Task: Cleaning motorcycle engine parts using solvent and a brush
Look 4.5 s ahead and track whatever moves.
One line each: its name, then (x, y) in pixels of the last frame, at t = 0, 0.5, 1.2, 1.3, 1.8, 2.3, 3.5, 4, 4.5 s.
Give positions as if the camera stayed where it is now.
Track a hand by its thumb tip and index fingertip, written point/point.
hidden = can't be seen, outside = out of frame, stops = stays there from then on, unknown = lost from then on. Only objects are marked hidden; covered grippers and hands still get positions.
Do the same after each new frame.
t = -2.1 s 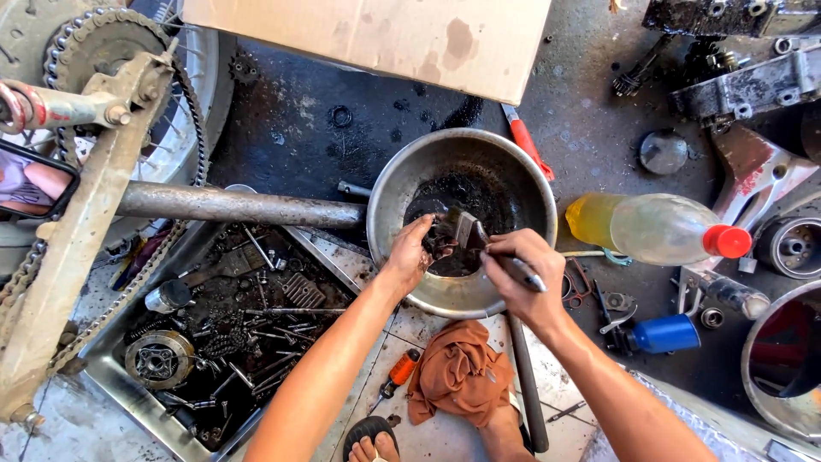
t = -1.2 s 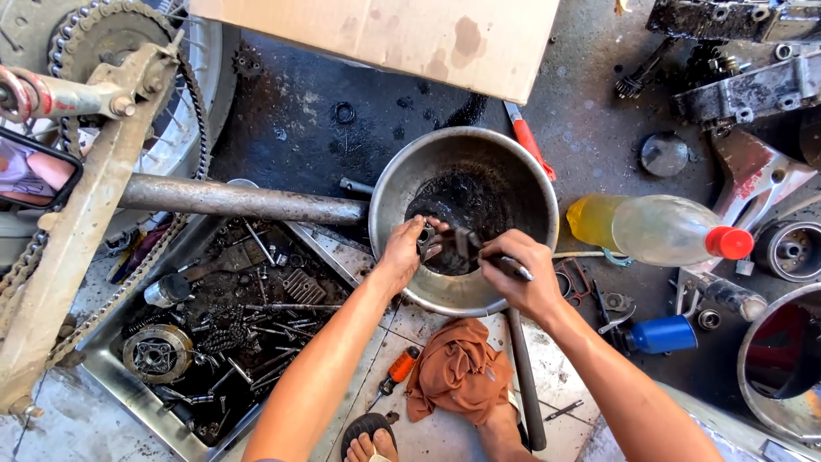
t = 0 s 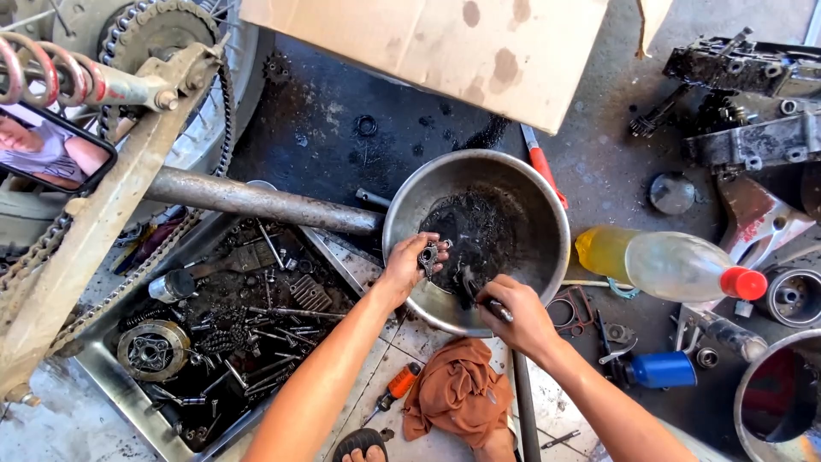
dark-handled paintbrush: (484, 296) (469, 275) (508, 274) (502, 281) (486, 286) (477, 290) (476, 277) (483, 267) (489, 274)
round greasy metal engine part: (432, 255) (426, 257) (429, 252) (429, 256) (427, 260) (428, 260) (434, 261) (432, 258) (452, 255)
left hand: (421, 231)/(435, 235) (416, 231)/(440, 242) (432, 243)/(434, 235) (429, 240)/(436, 236) (418, 229)/(443, 239) (420, 222)/(445, 243) (423, 232)/(439, 236) (418, 232)/(435, 244) (435, 258)/(449, 246)
right hand: (482, 312)/(481, 303) (466, 285)/(466, 279) (501, 281)/(503, 275) (494, 290)/(496, 283) (475, 293)/(478, 289) (470, 297)/(469, 294) (469, 288)/(470, 282) (480, 279)/(478, 272) (491, 288)/(493, 279)

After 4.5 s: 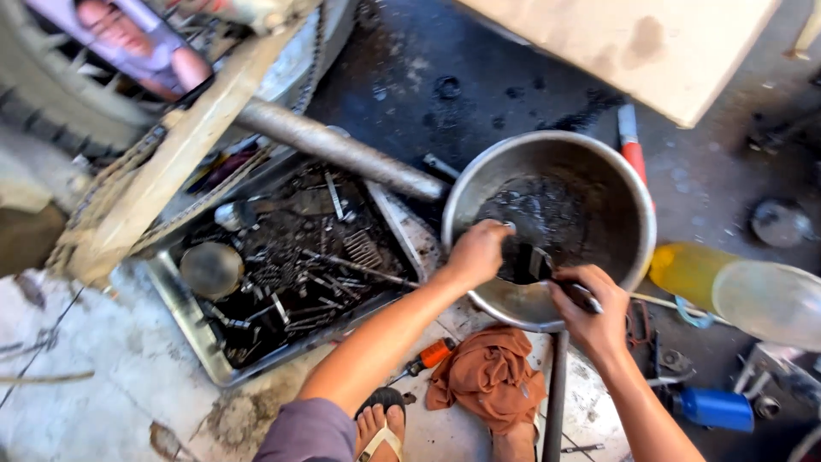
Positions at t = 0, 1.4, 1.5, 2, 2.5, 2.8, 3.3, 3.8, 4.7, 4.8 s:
dark-handled paintbrush: (553, 275) (566, 280) (566, 280) (565, 281) (563, 283) (558, 284) (558, 279) (581, 280) (571, 290) (621, 265)
bunch of long steel bolts: hidden hidden hidden hidden (304, 291) (305, 292) (292, 283) (312, 279) (530, 247) (523, 254)
left hand: (494, 247)/(512, 237) (221, 267)/(219, 265) (220, 256)/(210, 243) (312, 322)/(309, 312) (291, 310)/(299, 286) (319, 305)/(314, 279) (312, 284)/(295, 290) (317, 285)/(307, 278) (514, 207)/(539, 249) (515, 208)/(534, 248)
right hand: (551, 289)/(557, 281) (563, 289)/(573, 279) (562, 290)/(572, 278) (563, 292)/(574, 277) (562, 293)/(571, 280) (556, 295)/(565, 281) (556, 291)/(565, 277) (570, 288)/(579, 280) (555, 296)/(560, 290) (606, 268)/(612, 268)

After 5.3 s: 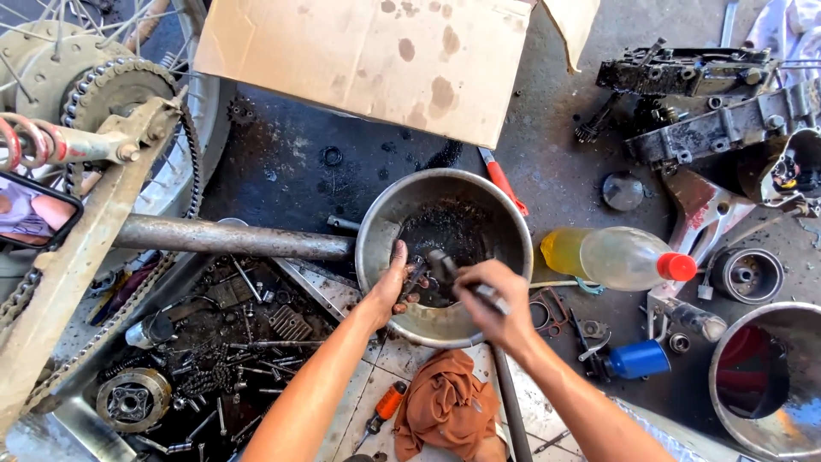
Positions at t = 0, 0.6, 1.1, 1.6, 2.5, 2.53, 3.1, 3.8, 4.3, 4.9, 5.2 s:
dark-handled paintbrush: (467, 281) (449, 287) (463, 273) (456, 286) (464, 286) (463, 287) (456, 293) (464, 286) (458, 299) (458, 298) (466, 291)
bunch of long steel bolts: (413, 276) (412, 270) (411, 276) (396, 250) (411, 243) stops
short metal shaft part: hidden hidden hidden hidden (232, 380) (232, 379) (318, 312) (398, 282) stops
left hand: (397, 242)/(427, 276) (402, 255)/(417, 269) (406, 249)/(415, 261) (401, 276)/(399, 253) (241, 386)/(229, 381) (239, 386)/(228, 381) (335, 313)/(332, 306) (403, 292)/(407, 283) (409, 284)/(410, 278) (404, 287)/(400, 268) (408, 287)/(407, 256)
right hand: (460, 289)/(459, 287) (443, 297)/(445, 288) (453, 280)/(456, 276) (453, 295)/(456, 287) (454, 295)/(457, 287) (454, 295)/(457, 287) (451, 307)/(448, 298) (467, 300)/(460, 299) (456, 310)/(453, 309) (459, 312)/(454, 304) (460, 304)/(455, 298)

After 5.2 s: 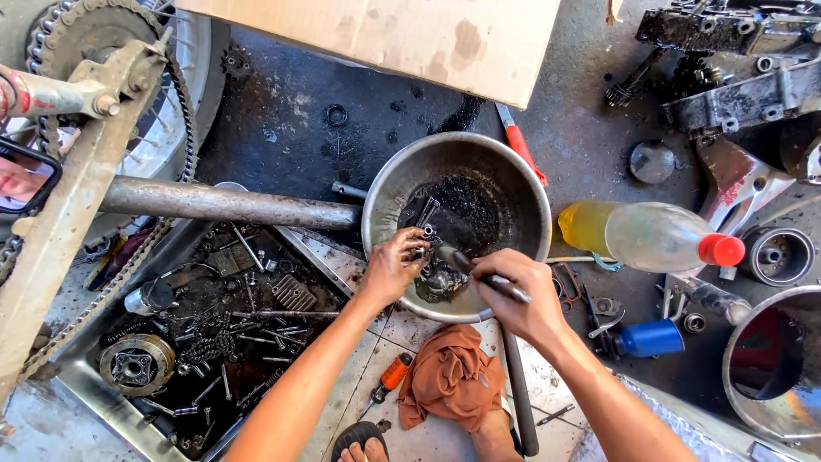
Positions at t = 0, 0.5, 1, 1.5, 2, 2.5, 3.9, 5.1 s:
dark-handled paintbrush: (484, 273) (463, 272) (478, 288) (463, 287) (489, 267) (480, 278) (493, 265) (473, 272)
short metal shaft part: (413, 254) (412, 253) (413, 257) (417, 263) (417, 258) (418, 262) (405, 287) hidden
left hand: (420, 263)/(419, 230) (424, 267)/(431, 250) (421, 264)/(422, 253) (409, 272)/(418, 257) (415, 268)/(427, 248) (413, 253)/(421, 255) (422, 265)/(430, 268) (179, 369)/(166, 361)
right hand: (477, 286)/(472, 280) (465, 282)/(460, 280) (480, 303)/(471, 293) (463, 298)/(452, 294) (493, 274)/(483, 276) (484, 291)/(472, 285) (495, 278)/(490, 278) (487, 291)/(482, 278)

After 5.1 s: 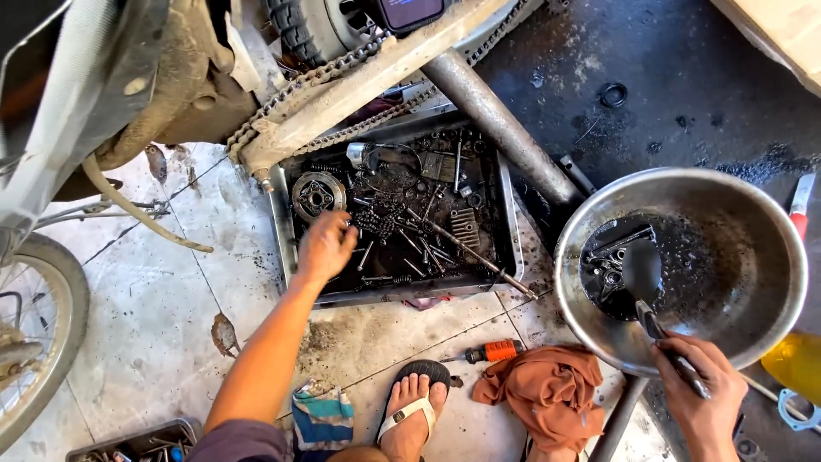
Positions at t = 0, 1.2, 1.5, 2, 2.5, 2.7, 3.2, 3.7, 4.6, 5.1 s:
dark-handled paintbrush: (658, 331) (655, 342) (656, 345) (658, 345) (664, 347) (670, 354) (674, 343) (669, 350) (722, 358) (720, 358)
thin black timing chain: (372, 221) (383, 232) (390, 213) (393, 148) (423, 161) (427, 174) stops
small steel pins and bolts: hidden hidden hidden hidden hidden hidden (442, 171) (508, 187) (626, 294) (610, 288)
left hand: (350, 228)/(345, 216) (385, 238)/(378, 229) (389, 213)/(385, 201) (383, 155)/(373, 139) (459, 151)/(453, 152) (470, 158)/(468, 146) (418, 152)/(418, 155) (527, 187)/(521, 193) (664, 248)/(650, 298) (649, 280)/(625, 277)
right hand: (661, 357)/(665, 343) (653, 364)/(657, 350) (652, 365)/(658, 349) (653, 364)/(659, 349) (658, 364)/(663, 360) (658, 365)/(663, 359) (663, 347)/(671, 340) (654, 352)/(662, 347) (702, 354)/(712, 353) (702, 359)/(709, 356)

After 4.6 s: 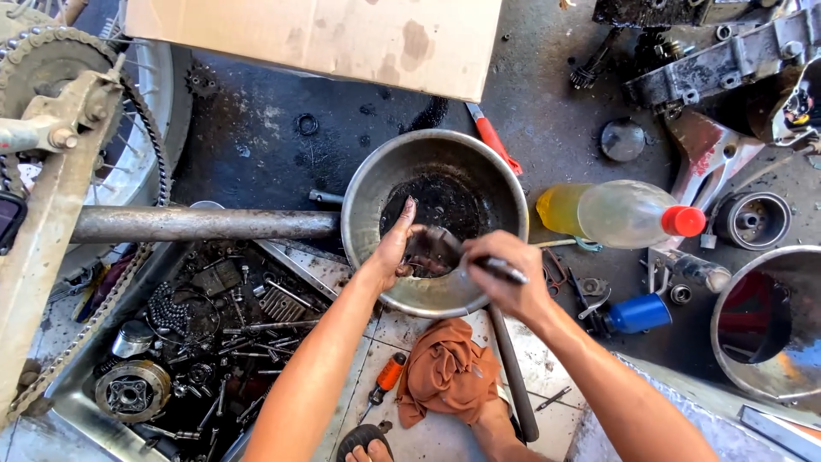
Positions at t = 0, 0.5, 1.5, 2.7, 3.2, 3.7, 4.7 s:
dark-handled paintbrush: (477, 258) (483, 255) (464, 249) (454, 247) (472, 245) (455, 252) (450, 265)
small steel pins and bolts: (414, 250) (412, 249) (408, 239) (405, 240) (403, 243) (408, 240) (406, 232)
left hand: (405, 200)/(434, 237) (427, 222)/(416, 231) (403, 204)/(426, 218) (390, 200)/(422, 217) (399, 217)/(417, 225) (384, 199)/(420, 210) (378, 193)/(434, 212)
right hand: (467, 264)/(468, 261) (476, 263)/(474, 260) (457, 256)/(458, 253) (446, 256)/(446, 251) (464, 253)/(466, 246) (439, 256)/(444, 255) (438, 274)/(445, 269)

